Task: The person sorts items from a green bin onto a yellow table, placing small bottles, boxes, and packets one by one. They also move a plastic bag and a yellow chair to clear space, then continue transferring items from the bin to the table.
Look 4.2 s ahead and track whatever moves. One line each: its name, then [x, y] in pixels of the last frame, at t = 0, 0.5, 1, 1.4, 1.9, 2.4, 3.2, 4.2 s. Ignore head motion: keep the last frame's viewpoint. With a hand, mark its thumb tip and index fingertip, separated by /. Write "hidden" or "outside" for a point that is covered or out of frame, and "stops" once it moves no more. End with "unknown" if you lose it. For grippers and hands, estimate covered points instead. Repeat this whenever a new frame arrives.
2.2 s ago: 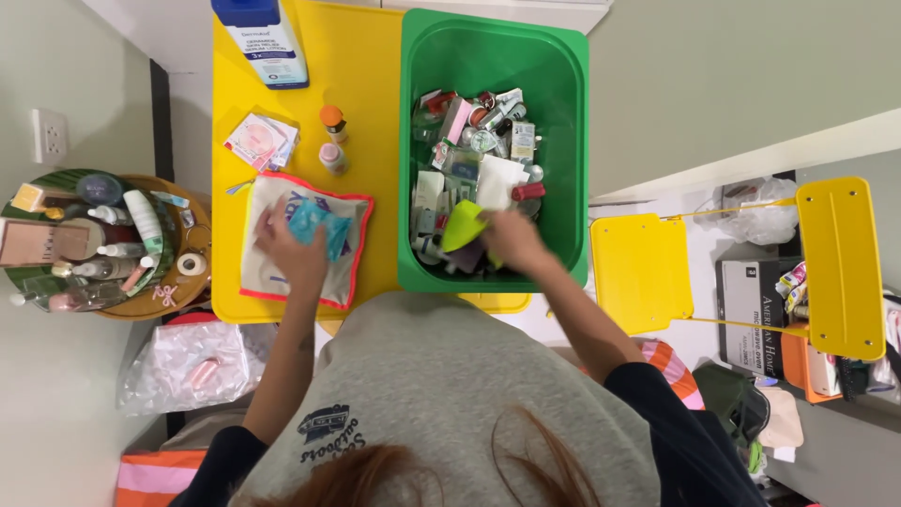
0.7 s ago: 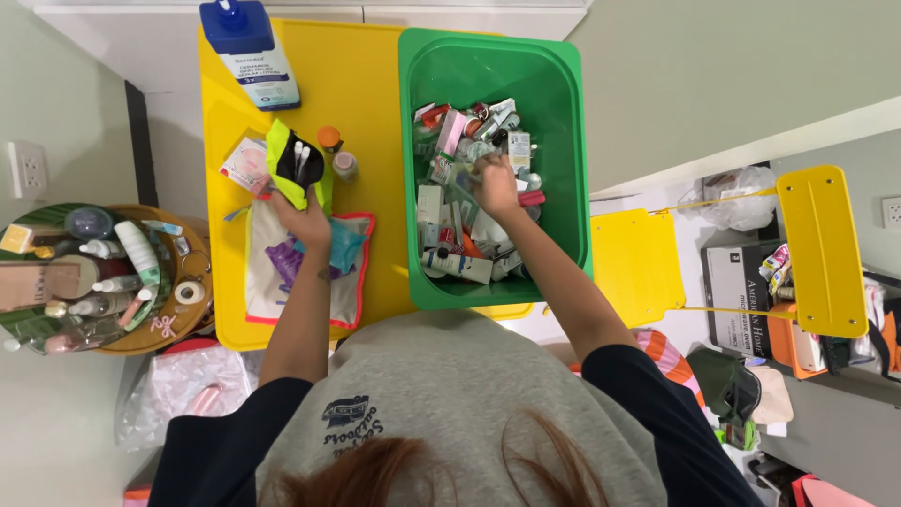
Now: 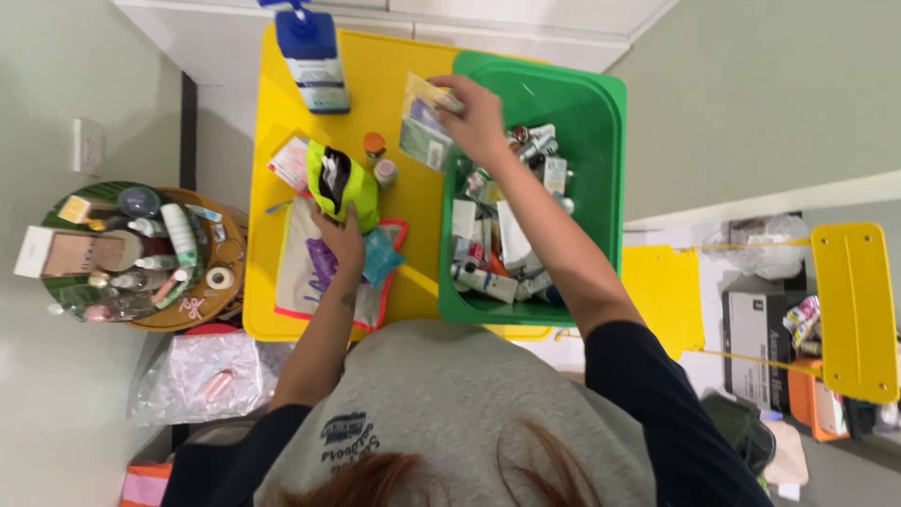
green plastic bin: [534, 190] [534, 190] [534, 190] [534, 190] [534, 190] [502, 186] [503, 226] [547, 239]
neon yellow zip pouch: [342, 186] [340, 176] [302, 185] stops
green and purple clear packet: [425, 124] [386, 103] [350, 108] stops
plain white flat sachets: [512, 235] [512, 235] [512, 235] [512, 235] [454, 178] [357, 220] [373, 192] [418, 200]
slim pink box: [491, 158] [491, 158] [491, 158] [491, 158] [491, 158] [491, 158] [491, 158] [520, 189]
left hand: [348, 203]/[321, 196] [356, 218]/[323, 204] [404, 216]/[380, 186] [479, 220]/[490, 193] [463, 193]/[460, 170] [369, 222]/[350, 200] [384, 198]/[363, 158] [501, 224]/[488, 170]
right hand: [442, 115]/[436, 79] [390, 78]/[388, 72] [473, 113]/[481, 83] [504, 250]/[500, 211] [531, 175]/[533, 152] [557, 232]/[596, 187] [565, 298]/[586, 258] [532, 200]/[526, 159]

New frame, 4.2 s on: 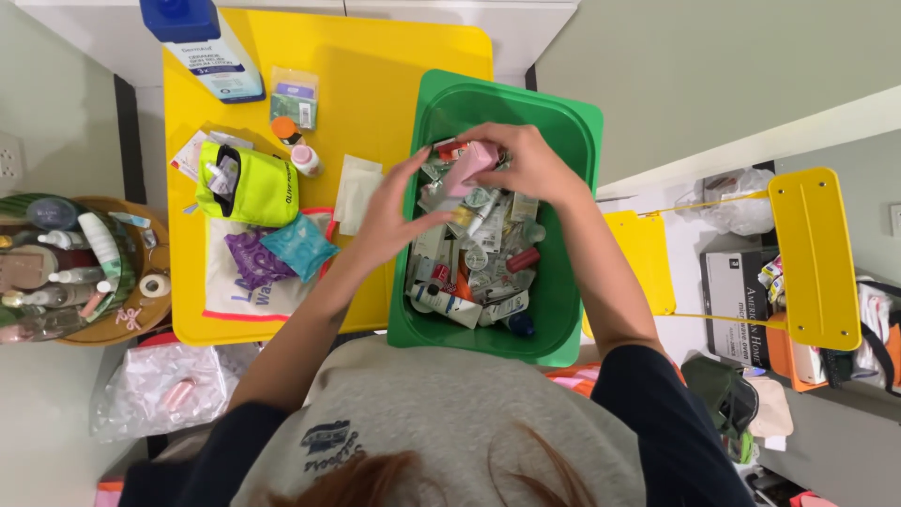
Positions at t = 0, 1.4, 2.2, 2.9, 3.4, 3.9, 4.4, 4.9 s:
slim pink box: [466, 172] [373, 102] stops
small yellow and white sachets: hidden [499, 184] [353, 101] [354, 109] stops
green and pink printed sachets: hidden [478, 161] [336, 75] [363, 27] [434, 96] stops
left hand: [447, 211]/[427, 155] [448, 159]/[440, 135] [349, 105]/[326, 91] [341, 64]/[338, 49] [398, 126]/[391, 99] [460, 107]/[453, 82] [467, 209]/[479, 189] [462, 223]/[471, 199]
right hand: [479, 182]/[467, 139] [488, 171]/[493, 159] [480, 220]/[491, 197] [477, 236]/[486, 204] [566, 250]/[601, 217] [568, 223]/[603, 194] [498, 214]/[525, 175] [492, 217]/[524, 177]

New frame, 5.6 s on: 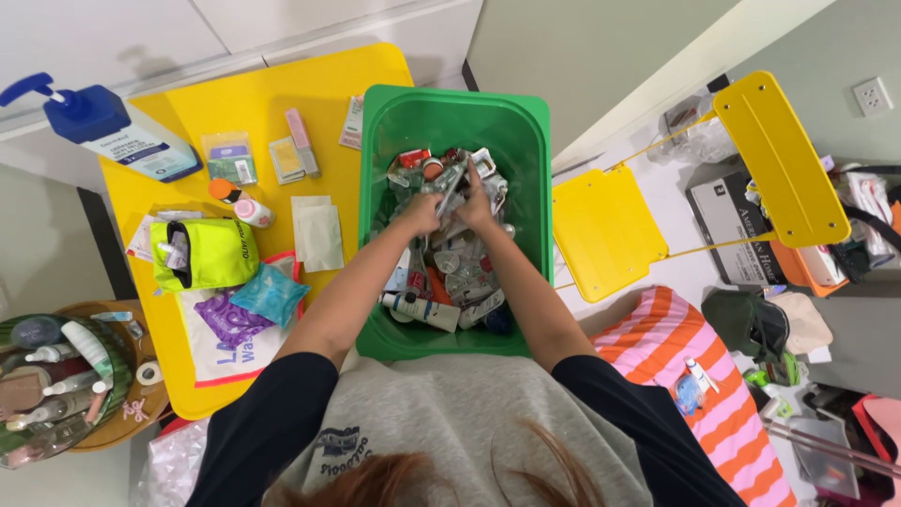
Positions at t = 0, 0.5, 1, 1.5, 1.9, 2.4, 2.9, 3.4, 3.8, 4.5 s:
green plastic bin: [455, 225] [455, 225] [463, 236] [461, 239] [436, 242] stops
white sachet with green stripe: [455, 189] [481, 203] [479, 196] [398, 194] [409, 201] [347, 125] [316, 89] [319, 112] stops
small white and gold sachets: hidden [468, 194] [451, 188] [354, 199] [371, 200] [294, 209] [286, 224] [295, 213] [340, 195] hidden
left hand: [435, 220]/[446, 198] [454, 217]/[457, 175] [451, 205]/[453, 189] [355, 213]/[362, 176] [399, 210]/[391, 191] [308, 204]/[308, 194] [298, 228]/[293, 212] [305, 220]/[301, 204] [347, 197]/[334, 182] [340, 182]/[329, 165]
right hand: [451, 215]/[470, 158] [483, 203]/[495, 126] [530, 195]/[553, 160] [535, 208]/[566, 169] [521, 186]/[566, 158] [366, 142]/[361, 121] [322, 129]/[320, 98] [467, 243]/[467, 222] [452, 283]/[453, 237] [473, 240]/[479, 210]

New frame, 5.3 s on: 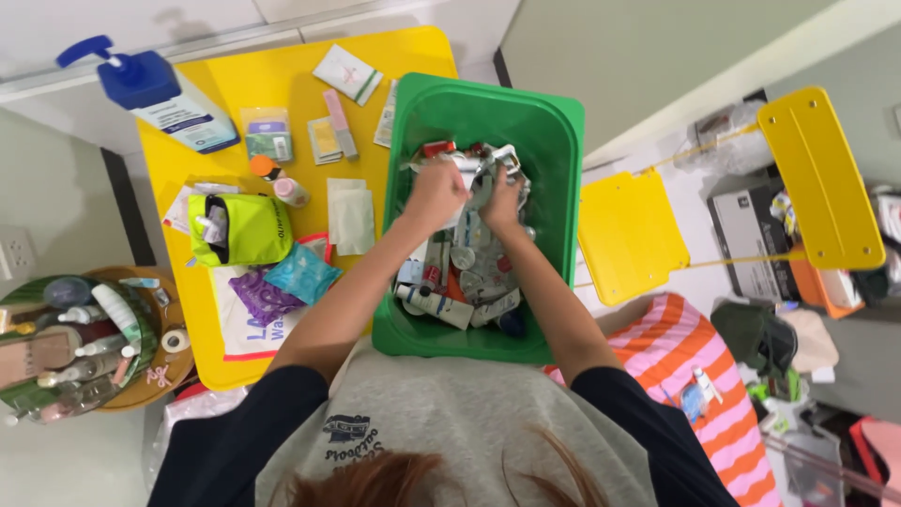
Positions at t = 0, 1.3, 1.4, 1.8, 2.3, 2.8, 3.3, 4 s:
white sachet with blue and yellow print: [453, 183] [333, 71] [317, 76] stops
pair of small white-capped bottles: hidden hidden hidden hidden [435, 152] [415, 192] [411, 260] [200, 151]
left hand: [467, 193]/[457, 186] [348, 91]/[306, 68] [389, 123]/[362, 97] [446, 174]/[450, 150] [440, 161]/[432, 150] [421, 187]/[417, 177] [424, 257]/[425, 246] [217, 145]/[196, 133]
right hand: [482, 205]/[504, 156] [499, 223]/[532, 183] [498, 215]/[515, 186] [481, 209]/[500, 154] [461, 179]/[454, 156] [425, 178]/[427, 161] [443, 217]/[440, 204] [258, 118]/[256, 105]

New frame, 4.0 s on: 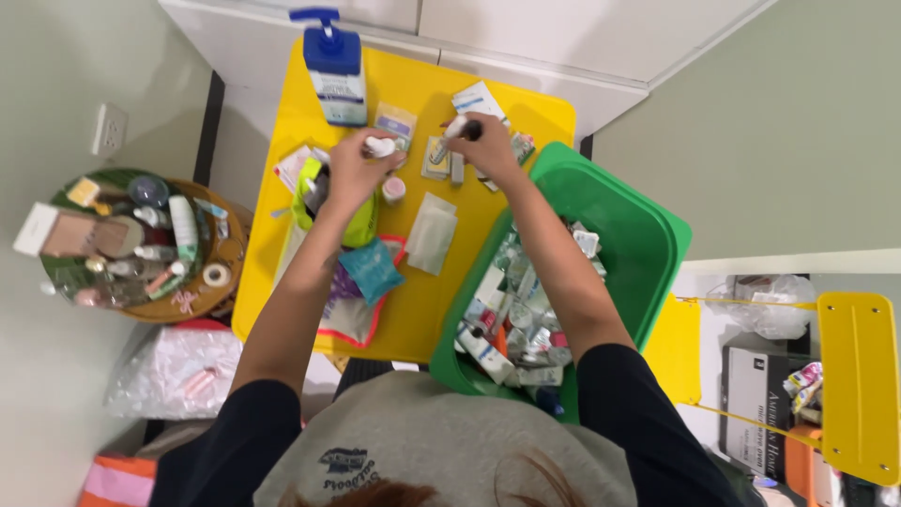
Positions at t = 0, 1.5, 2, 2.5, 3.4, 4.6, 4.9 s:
pair of small white-capped bottles: [380, 146] [420, 120] stops
dropper bottle with black cap: [462, 130] [465, 86] [441, 111] [439, 116] [384, 109] [415, 99] [411, 97]
left hand: [403, 149]/[390, 133] [408, 129]/[411, 78] [396, 238]/[393, 195] [399, 251]/[394, 208] [377, 100]/[383, 84] [416, 98]/[424, 90] [411, 98]/[426, 86]
right hand: [444, 142]/[447, 129] [448, 88]/[456, 73] [439, 117]/[433, 98] [444, 121]/[437, 96] [521, 291]/[545, 261] [503, 235]/[527, 231] [495, 235]/[520, 229]

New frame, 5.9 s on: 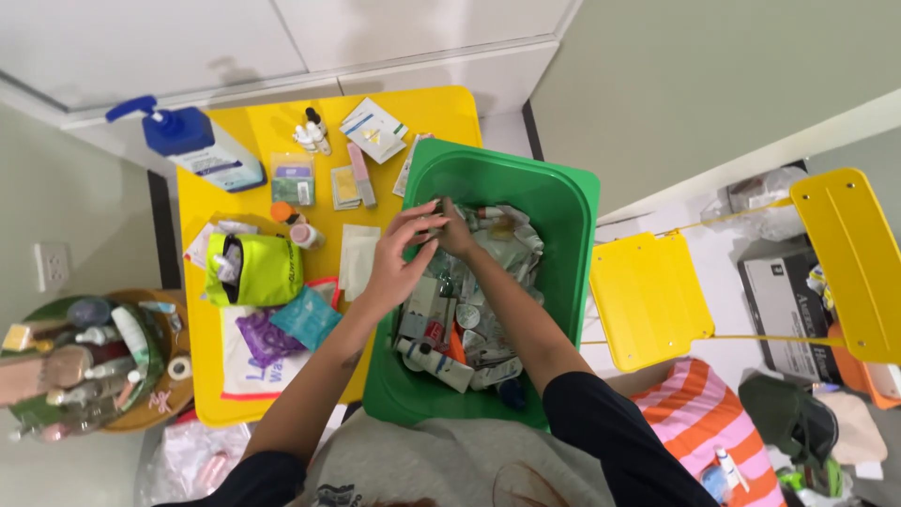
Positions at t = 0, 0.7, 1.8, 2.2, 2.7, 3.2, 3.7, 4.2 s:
small jar with copper-pink lid: hidden [437, 241] [362, 241] [338, 242] stops
small red box: [384, 210] [398, 261] [374, 330] hidden hidden hidden [369, 339] [369, 339]
small flat dark red case: hidden hidden hidden hidden hidden [401, 275] [354, 292] [346, 297]
left hand: [435, 240]/[444, 221] [421, 251]/[415, 227] [395, 335]/[390, 317] [378, 326]/[376, 308] [377, 302]/[372, 279] [397, 285]/[401, 276] [359, 305]/[352, 294] [356, 303]/[346, 281]
right hand: [425, 236]/[431, 203] [427, 270]/[406, 220] [372, 222]/[368, 205] [501, 214]/[503, 195] [464, 241]/[461, 234] [422, 292]/[409, 259] [451, 276]/[454, 240] [442, 289]/[434, 235]

